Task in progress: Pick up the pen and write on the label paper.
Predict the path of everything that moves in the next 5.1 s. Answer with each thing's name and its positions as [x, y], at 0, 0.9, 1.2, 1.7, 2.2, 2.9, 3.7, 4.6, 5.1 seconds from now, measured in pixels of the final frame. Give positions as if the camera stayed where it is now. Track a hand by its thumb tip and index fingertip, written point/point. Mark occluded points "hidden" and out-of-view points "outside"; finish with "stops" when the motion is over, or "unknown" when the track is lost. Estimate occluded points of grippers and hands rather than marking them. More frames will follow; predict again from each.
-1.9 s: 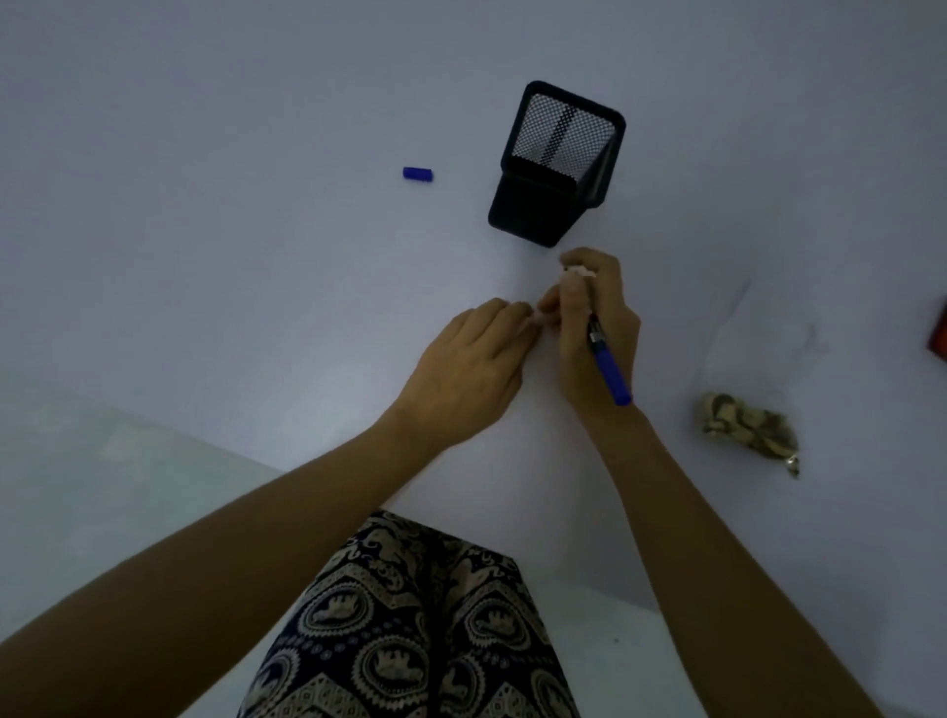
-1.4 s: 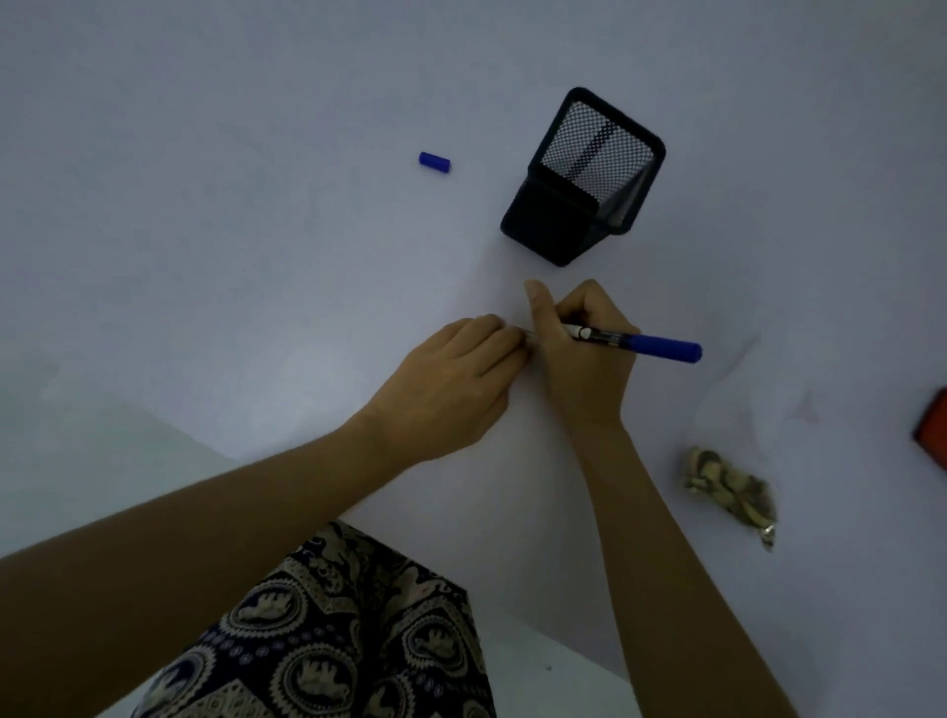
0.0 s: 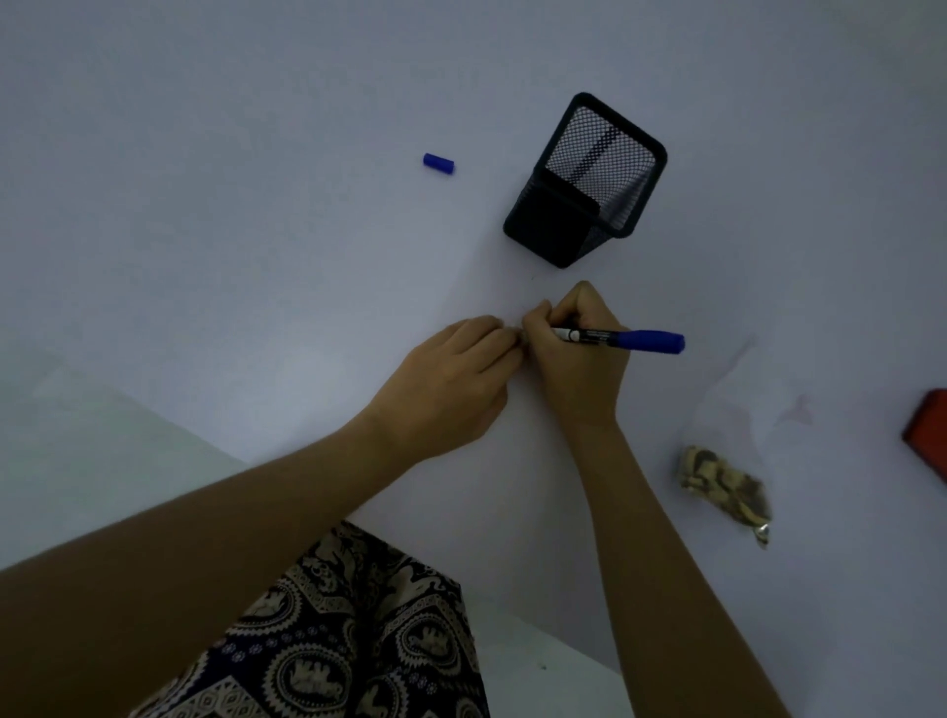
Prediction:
blue marker pen: [610, 339] [590, 337] [586, 346] [592, 350] [596, 349] [609, 349] [627, 334] [636, 330] [638, 331]
small white label sticker: [515, 329] [521, 336] [524, 337] hidden hidden [523, 336] [525, 333] [532, 338] [534, 340]
right hand: [541, 304]/[554, 328] [551, 316]/[559, 332] [568, 317]/[563, 335] [538, 314]/[549, 336] [541, 313]/[555, 335] [551, 315]/[566, 338] [557, 304]/[566, 331] [564, 309]/[571, 333] [568, 312]/[571, 336]

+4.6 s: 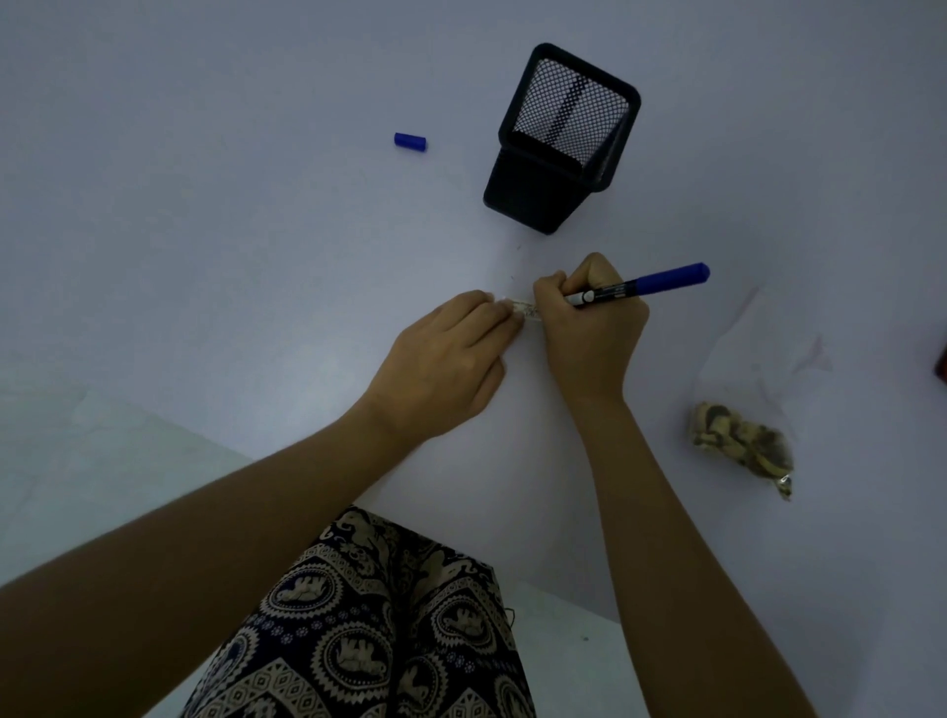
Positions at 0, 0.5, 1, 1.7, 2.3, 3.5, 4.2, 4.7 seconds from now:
blue marker pen: [629, 289] [632, 289] [650, 291] [694, 291] [754, 276] outside hidden outside
small blue pen cap: [410, 142] [410, 142] [410, 142] [410, 142] hidden outside hidden hidden
left hand: [494, 341]/[510, 308] [494, 342]/[509, 310] [495, 345]/[513, 311] [490, 349]/[508, 324] [424, 181]/[436, 132] unknown
right hand: [554, 276]/[562, 299] [558, 279]/[562, 302] [574, 285]/[592, 309] [602, 283]/[637, 305] [640, 261]/[691, 278] unknown

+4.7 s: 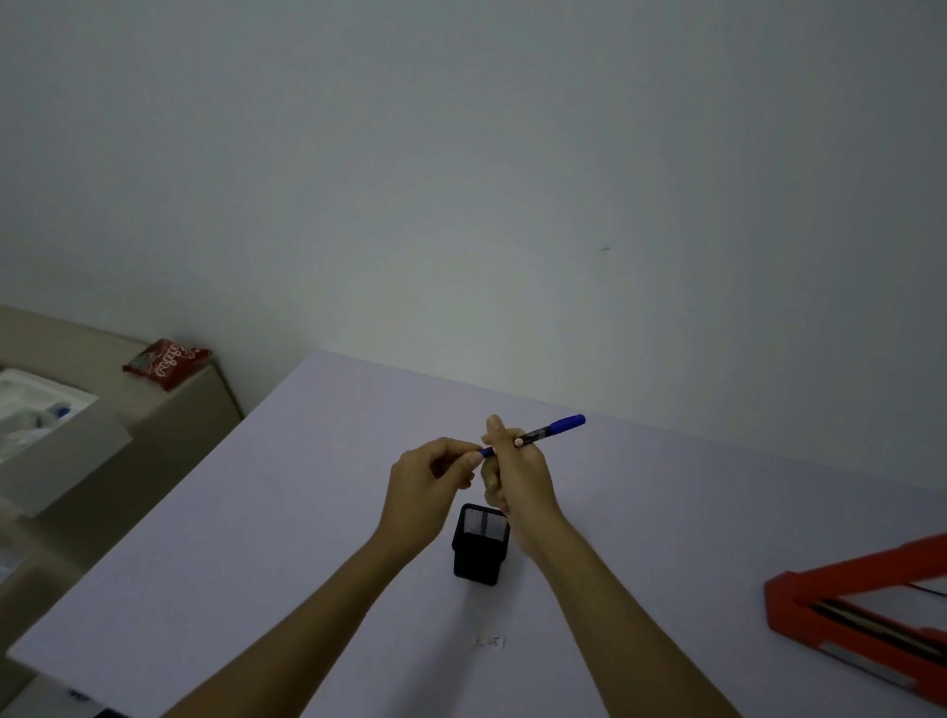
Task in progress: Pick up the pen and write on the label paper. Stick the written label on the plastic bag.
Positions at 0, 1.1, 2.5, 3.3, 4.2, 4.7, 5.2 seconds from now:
blue marker pen: [536, 435] [478, 522] stops
small white label sticker: [490, 641] [490, 641] [512, 547] [608, 415] hidden hidden [541, 447]
left hand: [473, 453]/[483, 453] [486, 559]/[486, 560] [511, 545]/[499, 539] [600, 417]/[614, 408] [603, 386]/[604, 396] [595, 391]/[596, 401] [533, 430]/[536, 438]
right hand: [491, 419]/[483, 447] [521, 577]/[517, 578] [522, 548]/[518, 549] [619, 405]/[601, 411] [619, 386]/[601, 399] [606, 394]/[593, 403] [568, 449]/[557, 459]

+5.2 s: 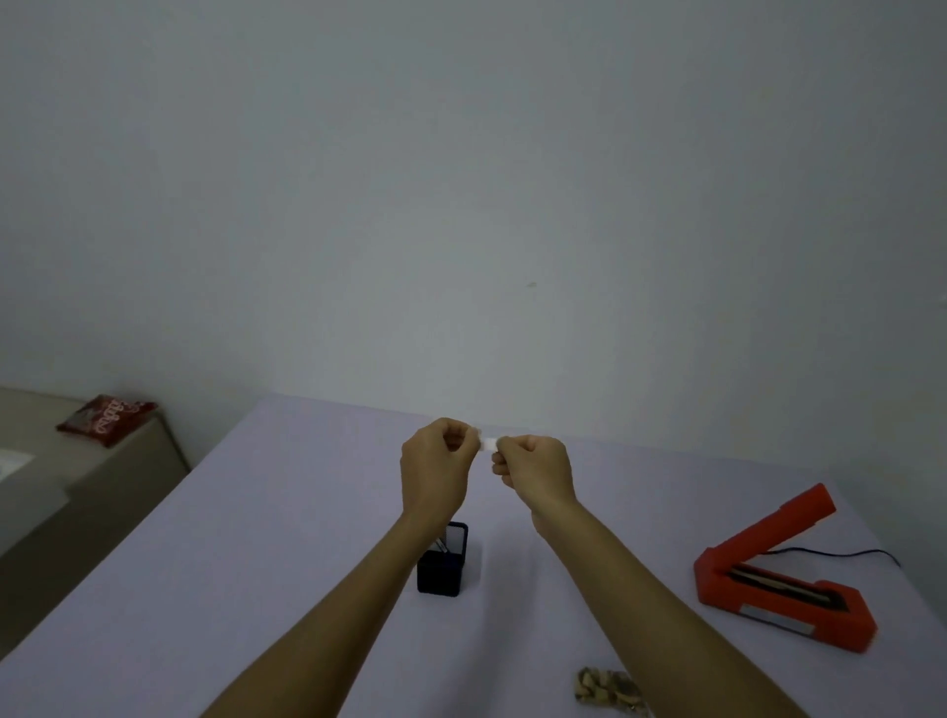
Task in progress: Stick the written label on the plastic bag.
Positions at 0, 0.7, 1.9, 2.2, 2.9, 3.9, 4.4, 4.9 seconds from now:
small white label sticker: [479, 441] [384, 563] [585, 548] [609, 603] [609, 648] stops
white label backing strip: [491, 444] [419, 669] [430, 669] stops
left hand: [472, 429]/[475, 436] [377, 549]/[379, 556] [573, 542]/[574, 531] [597, 585]/[598, 591] [596, 634]/[592, 640] [600, 634]/[580, 622] stops
right hand: [502, 443]/[493, 451] [440, 665]/[440, 676] [597, 549]/[592, 557] [625, 602]/[622, 613] [624, 651]/[626, 658] [613, 639]/[633, 646] [618, 648]/[641, 645] [626, 643]/[636, 639]

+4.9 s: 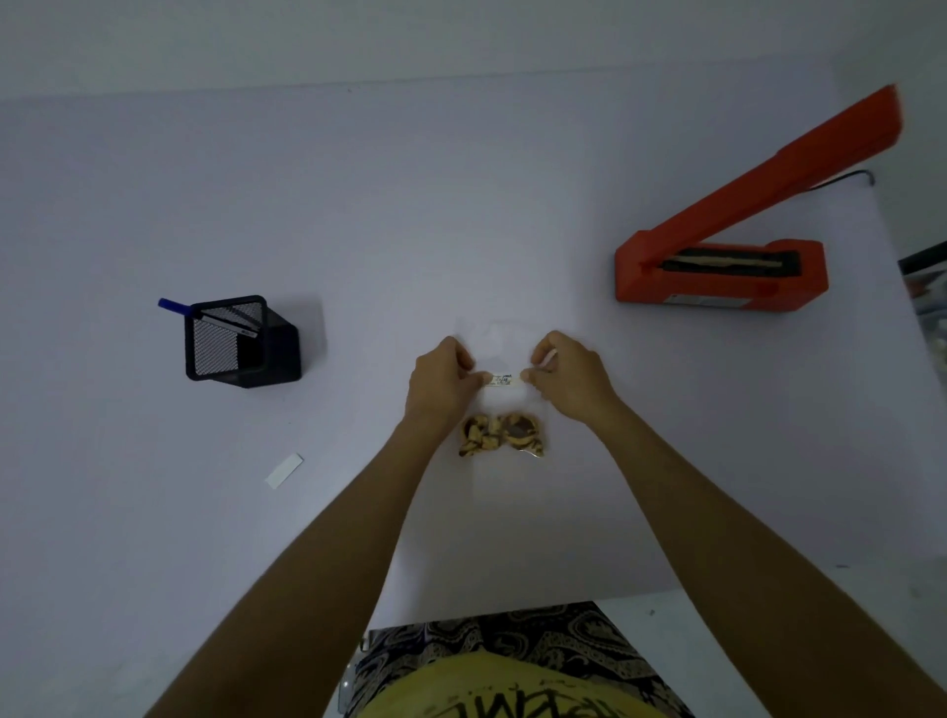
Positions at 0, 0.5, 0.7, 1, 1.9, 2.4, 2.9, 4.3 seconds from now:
small white label sticker: [503, 380] [497, 381] [494, 381] [486, 380] [485, 372] [434, 246] [423, 241] [423, 241]
clear plastic bag of dried slices: [502, 423] [502, 423] [502, 423] [502, 423] [490, 413] [434, 278] [430, 267] [469, 260]
red heat sealer: [721, 266] [721, 266] [721, 266] [721, 266] [721, 266] [721, 266] [721, 266] [682, 182]
left hand: [488, 372]/[468, 367] [476, 409]/[479, 378] [473, 408]/[470, 378] [470, 407]/[468, 379] [446, 386]/[442, 395] [386, 280]/[386, 266] [384, 231]/[379, 224] [633, 211]/[616, 159]
right hand: [523, 372]/[535, 366] [519, 409]/[508, 378] [520, 414]/[517, 377] [519, 412]/[507, 378] [519, 404]/[521, 403] [452, 270]/[468, 275] [476, 265]/[491, 270] [748, 214]/[770, 172]

